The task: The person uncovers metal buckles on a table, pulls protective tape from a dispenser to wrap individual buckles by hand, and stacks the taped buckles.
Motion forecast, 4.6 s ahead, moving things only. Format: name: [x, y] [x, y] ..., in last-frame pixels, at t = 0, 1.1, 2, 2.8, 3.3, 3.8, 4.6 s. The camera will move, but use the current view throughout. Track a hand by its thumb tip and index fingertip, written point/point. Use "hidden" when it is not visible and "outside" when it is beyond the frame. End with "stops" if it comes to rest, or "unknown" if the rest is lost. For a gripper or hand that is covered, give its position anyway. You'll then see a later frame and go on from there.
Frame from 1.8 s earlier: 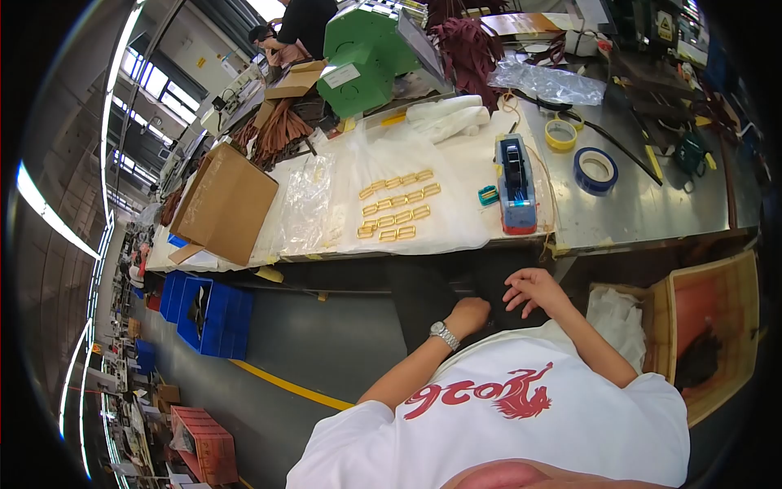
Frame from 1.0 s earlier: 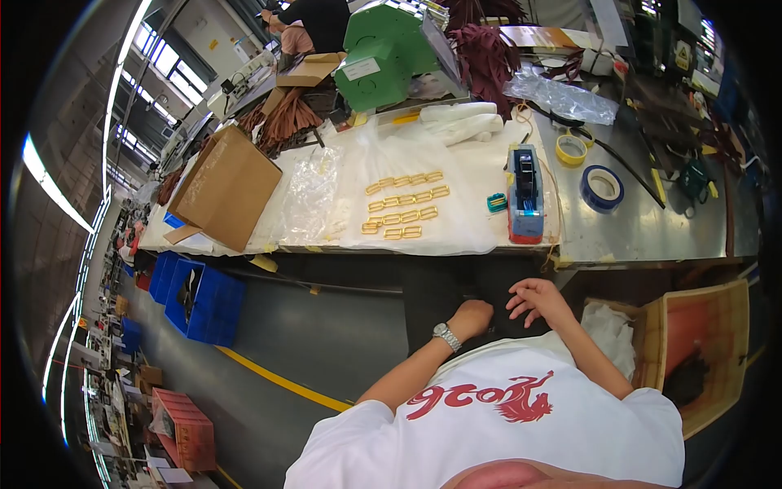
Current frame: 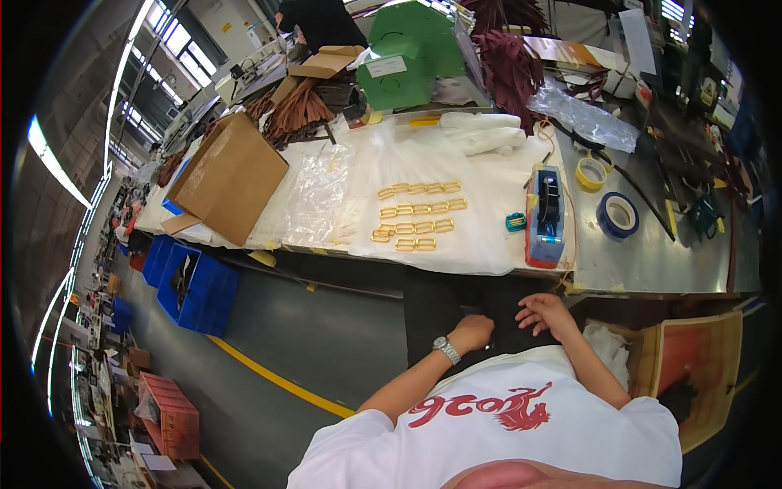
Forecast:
left hand: [484, 334]/[482, 334] [485, 334]/[483, 333] [443, 296]/[443, 295] stops
right hand: [528, 301]/[521, 304] [505, 320]/[498, 312] [506, 305]/[502, 305] stops

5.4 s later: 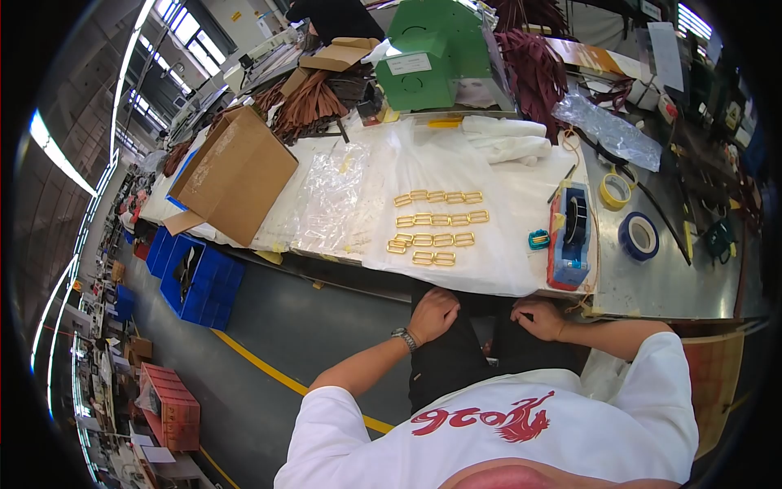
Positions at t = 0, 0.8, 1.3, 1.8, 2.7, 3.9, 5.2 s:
left hand: [457, 309]/[454, 308] [457, 308]/[454, 309] [457, 308]/[454, 309] [456, 308]/[453, 309] [455, 306]/[454, 307] [372, 311]/[376, 310] unknown
right hand: [519, 319]/[516, 319] [519, 319]/[516, 318] [519, 319]/[516, 319] [518, 320]/[516, 320] [519, 317]/[517, 317] [582, 328]/[567, 315] unknown

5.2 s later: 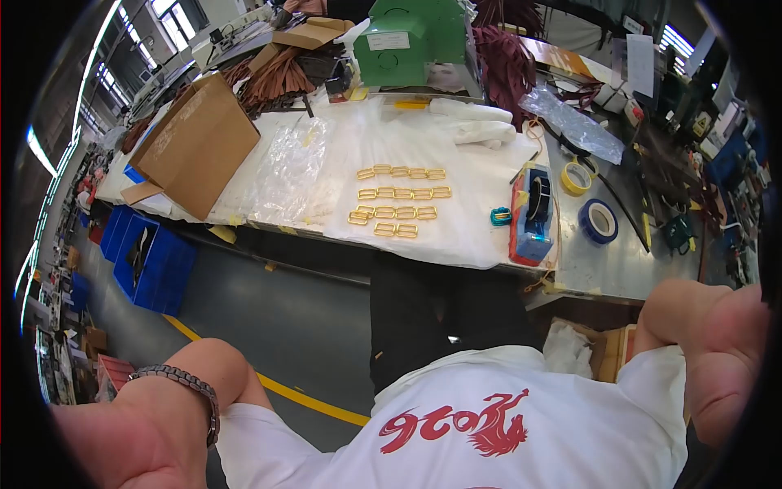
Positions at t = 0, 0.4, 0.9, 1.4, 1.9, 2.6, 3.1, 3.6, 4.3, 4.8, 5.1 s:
gold metal buckle: [426, 213] [426, 213] [426, 213] [426, 213] [426, 213] [426, 213] [426, 213] [426, 213] [426, 213] [441, 222] [451, 228]

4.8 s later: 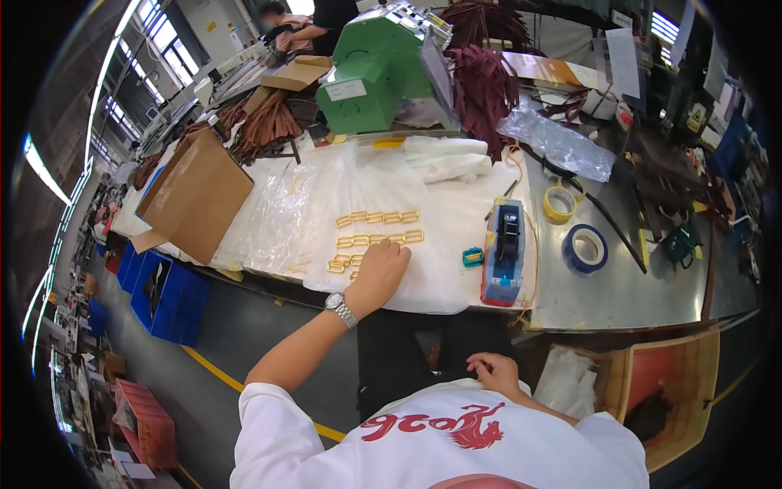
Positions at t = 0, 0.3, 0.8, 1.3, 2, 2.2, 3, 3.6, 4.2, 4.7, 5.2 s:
gold metal buckle: [400, 276] [410, 281] [428, 289] [471, 312] [494, 285] [501, 298] [505, 318] [504, 315] [505, 317] [504, 316] [509, 304]
strip of blue tape: hidden hidden [504, 278] [508, 273] [513, 276] [505, 309] [506, 315] [503, 313] [504, 316] [503, 313] [509, 304]
left hand: [403, 263]/[400, 261] [402, 257]/[401, 255] [419, 291]/[420, 288] [460, 311]/[462, 311] [483, 284]/[484, 281] [489, 290]/[489, 292] [496, 310]/[495, 314] [492, 312]/[491, 312] [492, 312]/[494, 315] [491, 304]/[496, 313] [497, 290]/[497, 306]
right hand: [475, 364]/[469, 360] [475, 364]/[470, 359] [476, 367]/[470, 363] [515, 273]/[511, 279] [509, 276]/[509, 282] [501, 315]/[500, 322] [501, 331]/[490, 321] [493, 325]/[489, 319] [495, 328]/[490, 325] [494, 336]/[500, 303] [497, 322]/[501, 297]

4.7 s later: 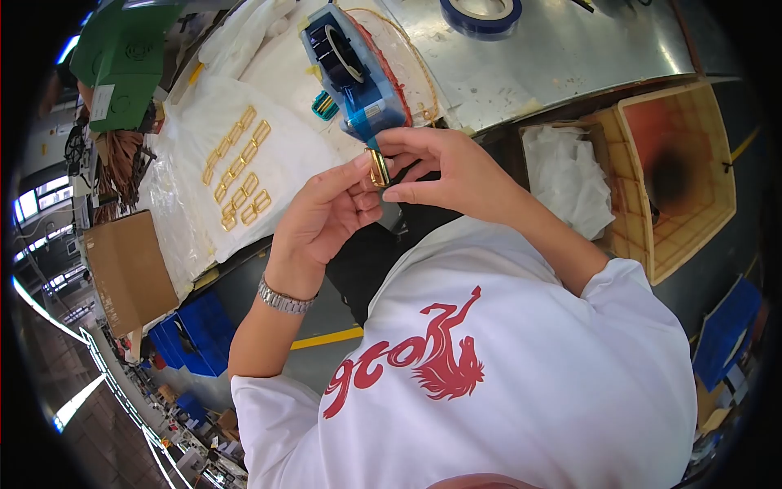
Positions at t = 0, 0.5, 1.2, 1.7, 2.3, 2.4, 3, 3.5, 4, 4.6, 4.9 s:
gold metal buckle: [378, 169] [375, 150] [373, 153] [383, 163] [377, 148] [376, 145] [381, 160] [376, 142] [375, 143] [370, 141] [376, 170]
strip of blue tape: [379, 163] [378, 145] [367, 150] [379, 170] [376, 147] [376, 145] [382, 160] [377, 141] [375, 141] [366, 141] [369, 174]
left hand: [360, 157]/[381, 160] [358, 133]/[376, 152] [382, 180]/[367, 167] [380, 179]/[380, 168] [365, 139]/[373, 155] [364, 139]/[372, 154] [368, 145]/[369, 173] [358, 126]/[364, 144] [339, 161]/[352, 153] [369, 168]/[358, 138] [384, 167]/[378, 137]
right hand: [391, 197]/[378, 144] [380, 179]/[371, 138] [369, 174]/[372, 156] [392, 179]/[388, 177] [384, 171]/[370, 148] [384, 167]/[371, 146] [380, 180]/[375, 165] [374, 161]/[379, 140] [370, 162]/[379, 136] [364, 154]/[362, 144] [382, 151]/[382, 155]

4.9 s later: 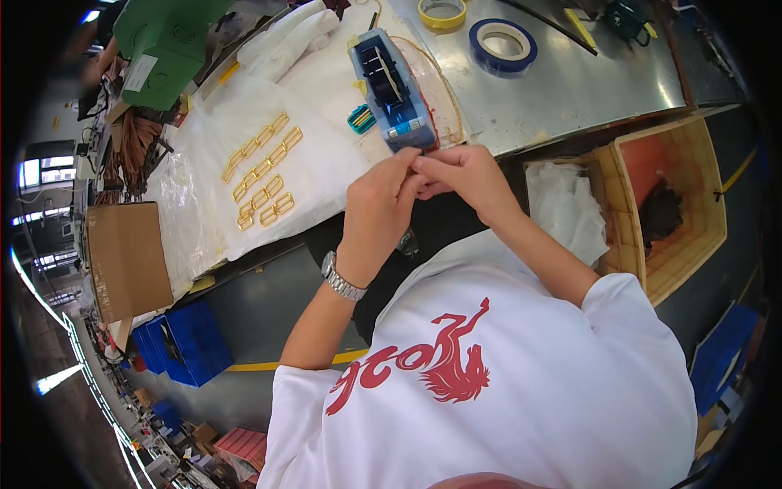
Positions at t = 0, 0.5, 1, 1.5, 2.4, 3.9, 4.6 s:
gold metal buckle: [411, 178] [412, 219] [405, 241] [390, 241] [396, 239] [360, 115] [358, 116]
strip of blue tape: [412, 176] [412, 219] [405, 241] [386, 238] [398, 242] [360, 115] [358, 116]
left hand: [417, 178]/[415, 150] [406, 230]/[405, 201] [403, 255]/[395, 231] [392, 249]/[385, 237] [389, 256]/[379, 233] [361, 126]/[349, 112] [364, 121]/[354, 113]
right hand: [416, 163]/[412, 168] [419, 209]/[408, 204] [408, 227]/[405, 225] [397, 233]/[395, 228] [397, 223]/[394, 225] [415, 217]/[403, 212] [420, 218]/[411, 215]

